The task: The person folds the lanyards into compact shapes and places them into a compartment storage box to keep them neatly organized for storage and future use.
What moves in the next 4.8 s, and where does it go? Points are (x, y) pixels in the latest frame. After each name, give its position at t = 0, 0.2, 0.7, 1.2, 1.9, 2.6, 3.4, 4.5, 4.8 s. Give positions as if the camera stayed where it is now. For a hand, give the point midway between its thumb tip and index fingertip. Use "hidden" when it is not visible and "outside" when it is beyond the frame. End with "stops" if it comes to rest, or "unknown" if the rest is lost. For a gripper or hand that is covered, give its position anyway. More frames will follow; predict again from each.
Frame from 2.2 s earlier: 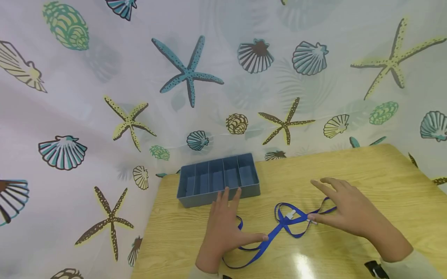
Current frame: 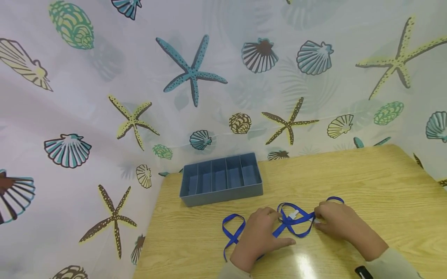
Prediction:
blue lanyard with white clip: (305, 218) (304, 218) (304, 216) (299, 211) (299, 209) (300, 212) (290, 209) (288, 206) (290, 205)
left hand: (286, 224) (285, 222) (284, 221) (284, 218) (288, 212) (287, 208) (284, 193) (286, 200) (285, 200)
right hand: (312, 220) (311, 220) (312, 217) (307, 205) (303, 198) (299, 185) (292, 186) (287, 188) (287, 187)

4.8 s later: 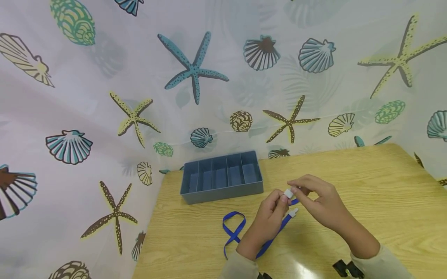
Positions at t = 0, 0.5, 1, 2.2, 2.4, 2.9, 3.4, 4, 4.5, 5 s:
blue lanyard with white clip: (291, 203) (292, 201) (291, 199) (282, 194) (281, 194) (279, 196) (281, 194) (283, 195) (286, 196) (289, 195)
left hand: (286, 198) (285, 199) (286, 198) (278, 198) (275, 198) (272, 200) (274, 197) (275, 200) (274, 203) (272, 203)
right hand: (288, 185) (292, 181) (298, 174) (327, 158) (333, 157) (345, 156) (351, 153) (360, 154) (368, 152) (373, 149)

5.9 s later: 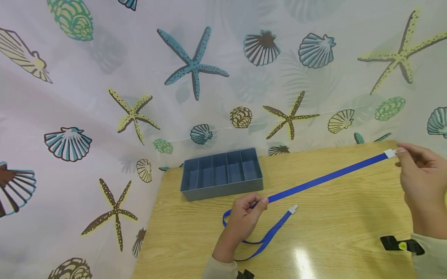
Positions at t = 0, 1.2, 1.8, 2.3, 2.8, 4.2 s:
blue lanyard with white clip: (297, 189) (302, 190) (302, 187) (298, 187) (296, 196) (294, 219)
left hand: (267, 202) (262, 205) (251, 200) (244, 199) (243, 199) (266, 194)
right hand: (391, 144) (402, 145) (408, 146) (402, 148) (389, 151) (322, 169)

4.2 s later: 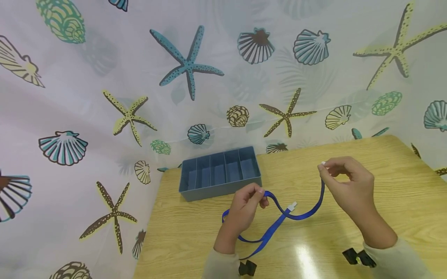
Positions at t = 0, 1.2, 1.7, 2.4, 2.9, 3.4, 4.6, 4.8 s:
blue lanyard with white clip: (292, 217) (288, 218) (284, 221) (290, 216) (292, 211) (285, 200) (270, 190) (263, 186)
left hand: (264, 193) (258, 193) (252, 214) (273, 202) (293, 189) (288, 195) (270, 181) (263, 181)
right hand: (319, 166) (311, 163) (317, 153) (302, 158) (297, 157) (311, 145) (308, 164) (311, 165)

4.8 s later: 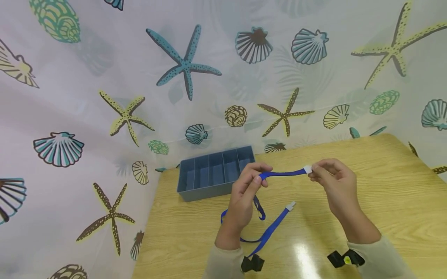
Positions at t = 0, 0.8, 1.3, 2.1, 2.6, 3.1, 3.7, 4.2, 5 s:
blue lanyard with white clip: (261, 186) (255, 185) (258, 187) (262, 186) (272, 186) (271, 187) (272, 185) (274, 191) (275, 191)
left hand: (261, 181) (256, 178) (259, 169) (265, 163) (275, 165) (276, 164) (276, 164) (280, 169) (275, 170)
right hand: (309, 164) (306, 173) (301, 178) (289, 188) (270, 187) (268, 188) (270, 191) (272, 190) (276, 193)

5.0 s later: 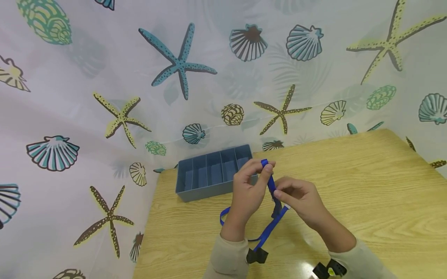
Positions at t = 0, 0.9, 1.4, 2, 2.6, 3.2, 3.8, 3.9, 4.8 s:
blue lanyard with white clip: (272, 189) (270, 192) (267, 193) (261, 194) (262, 192) (267, 191) (265, 193) (266, 192) (278, 179)
left hand: (272, 169) (265, 166) (261, 159) (249, 155) (247, 155) (258, 157) (265, 161) (265, 160) (269, 163)
right hand: (274, 191) (274, 200) (272, 206) (274, 221) (278, 220) (276, 214) (277, 208) (278, 206) (293, 193)

